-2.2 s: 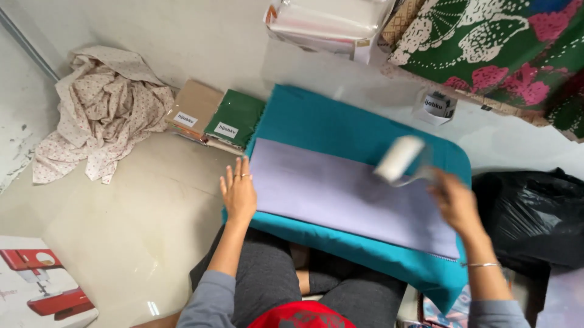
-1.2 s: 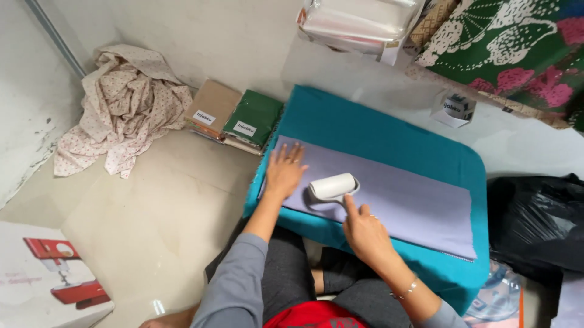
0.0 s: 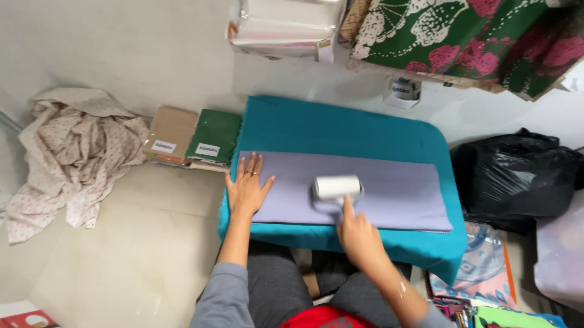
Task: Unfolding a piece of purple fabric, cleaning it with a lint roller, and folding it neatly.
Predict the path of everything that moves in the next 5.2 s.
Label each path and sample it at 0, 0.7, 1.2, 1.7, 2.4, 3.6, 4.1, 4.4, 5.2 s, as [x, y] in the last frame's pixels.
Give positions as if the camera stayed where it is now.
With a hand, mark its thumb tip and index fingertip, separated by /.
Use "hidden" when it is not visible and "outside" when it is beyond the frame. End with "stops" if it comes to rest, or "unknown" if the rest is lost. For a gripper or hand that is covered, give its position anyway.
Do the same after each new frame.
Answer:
white lint roller with gray handle: [339, 193] [368, 182] [416, 174] [430, 226] [440, 220] [372, 219] [335, 174] [366, 201] [426, 181]
right hand: [343, 225]/[349, 197] [368, 211]/[375, 189] [411, 199]/[420, 183] [423, 257]/[434, 235] [457, 251]/[457, 228] [402, 240]/[392, 222] [343, 199]/[342, 182] [373, 227]/[373, 209] [424, 205]/[429, 189]

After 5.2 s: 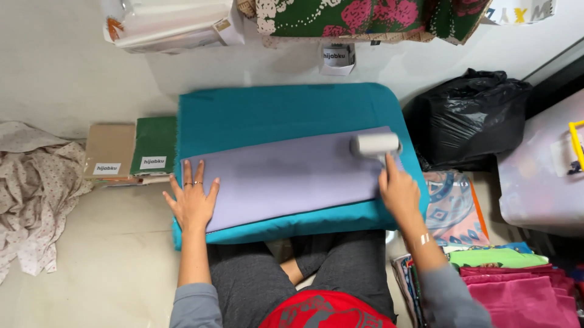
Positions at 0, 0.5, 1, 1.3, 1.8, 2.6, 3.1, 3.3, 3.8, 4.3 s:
white lint roller with gray handle: [380, 149] [395, 189] [364, 109] [364, 109] [364, 109] [364, 109] [364, 109] [366, 106] [317, 128] [196, 189]
left hand: [218, 181]/[202, 165] [219, 181]/[200, 164] [258, 225]/[262, 213] [215, 231]/[231, 205] [170, 210]/[183, 189] [189, 182]/[179, 168] [223, 181]/[213, 164] [218, 182]/[205, 165] [187, 179]/[180, 163] [175, 192]/[157, 170]
right hand: [383, 173]/[386, 156] [399, 218]/[406, 196] [362, 161]/[362, 146] [374, 203]/[360, 188] [417, 164]/[400, 147] [398, 171]/[403, 152] [402, 148]/[411, 129] [381, 126]/[387, 112] [355, 141]/[349, 121] [231, 195]/[214, 183]

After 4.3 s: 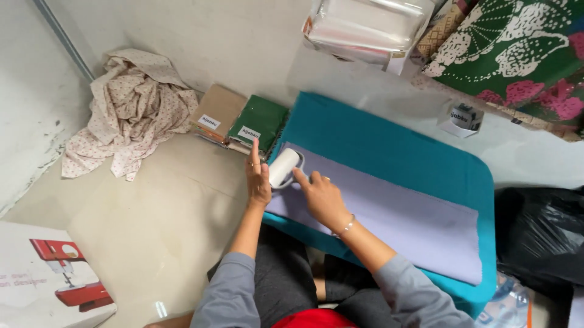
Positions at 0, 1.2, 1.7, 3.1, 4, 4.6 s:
white lint roller with gray handle: [288, 171] [304, 166] [340, 201] [396, 191] [472, 249] outside
left hand: [266, 165]/[258, 140] [298, 189]/[296, 156] [311, 178]/[309, 160] [307, 174]/[298, 152] [305, 173]/[295, 151] [301, 175]/[292, 150]
right hand: [306, 190]/[297, 173] [310, 189]/[308, 168] [352, 227]/[350, 204] [392, 215]/[396, 197] [451, 273]/[465, 257] outside

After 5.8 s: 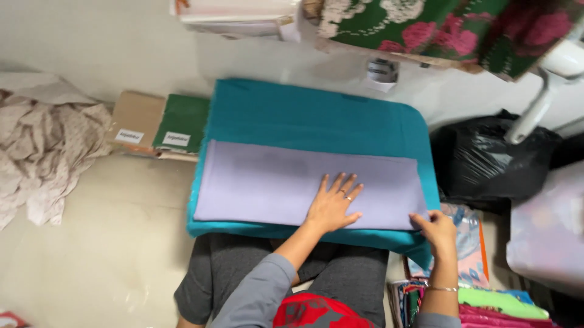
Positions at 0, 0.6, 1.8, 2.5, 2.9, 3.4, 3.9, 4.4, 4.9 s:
purple fabric: [310, 186] [272, 180] [268, 184] [267, 185] [268, 182] [278, 179] [309, 192] [324, 146] [314, 185]
left hand: [359, 215]/[359, 186] [248, 173]/[266, 166] [224, 169]/[214, 157] [218, 167]/[211, 164] [214, 194]/[202, 195] [229, 184]/[217, 181] [263, 159]/[265, 158] [284, 178]/[292, 165] [269, 237]/[300, 207]
right hand: [411, 214]/[420, 217] [291, 205]/[286, 173] [299, 151]/[308, 157] [277, 184]/[293, 157] [262, 227]/[260, 195] [247, 194]/[241, 173] [351, 144]/[349, 147] [371, 175]/[361, 167] [350, 218]/[333, 203]

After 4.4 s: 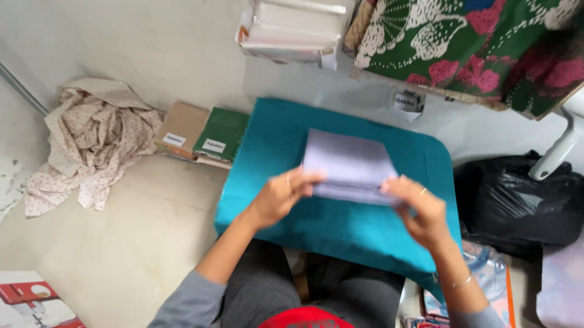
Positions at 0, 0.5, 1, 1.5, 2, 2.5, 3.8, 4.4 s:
purple fabric: [349, 167] [333, 205] [334, 185] [333, 184] [334, 181] [334, 181] [330, 184] [333, 186]
left hand: [309, 191]/[318, 180] [285, 249]/[318, 224] [305, 193]/[303, 191] [313, 173]/[306, 173] [308, 166]/[300, 163] [307, 164]/[300, 162] [323, 167]/[316, 154] [319, 160]/[315, 149]
right hand: [391, 199]/[382, 190] [366, 241]/[351, 224] [368, 194]/[369, 203] [362, 181]/[361, 183] [360, 166]/[367, 168] [363, 163]/[368, 167] [338, 174]/[341, 161] [348, 165]/[351, 164]

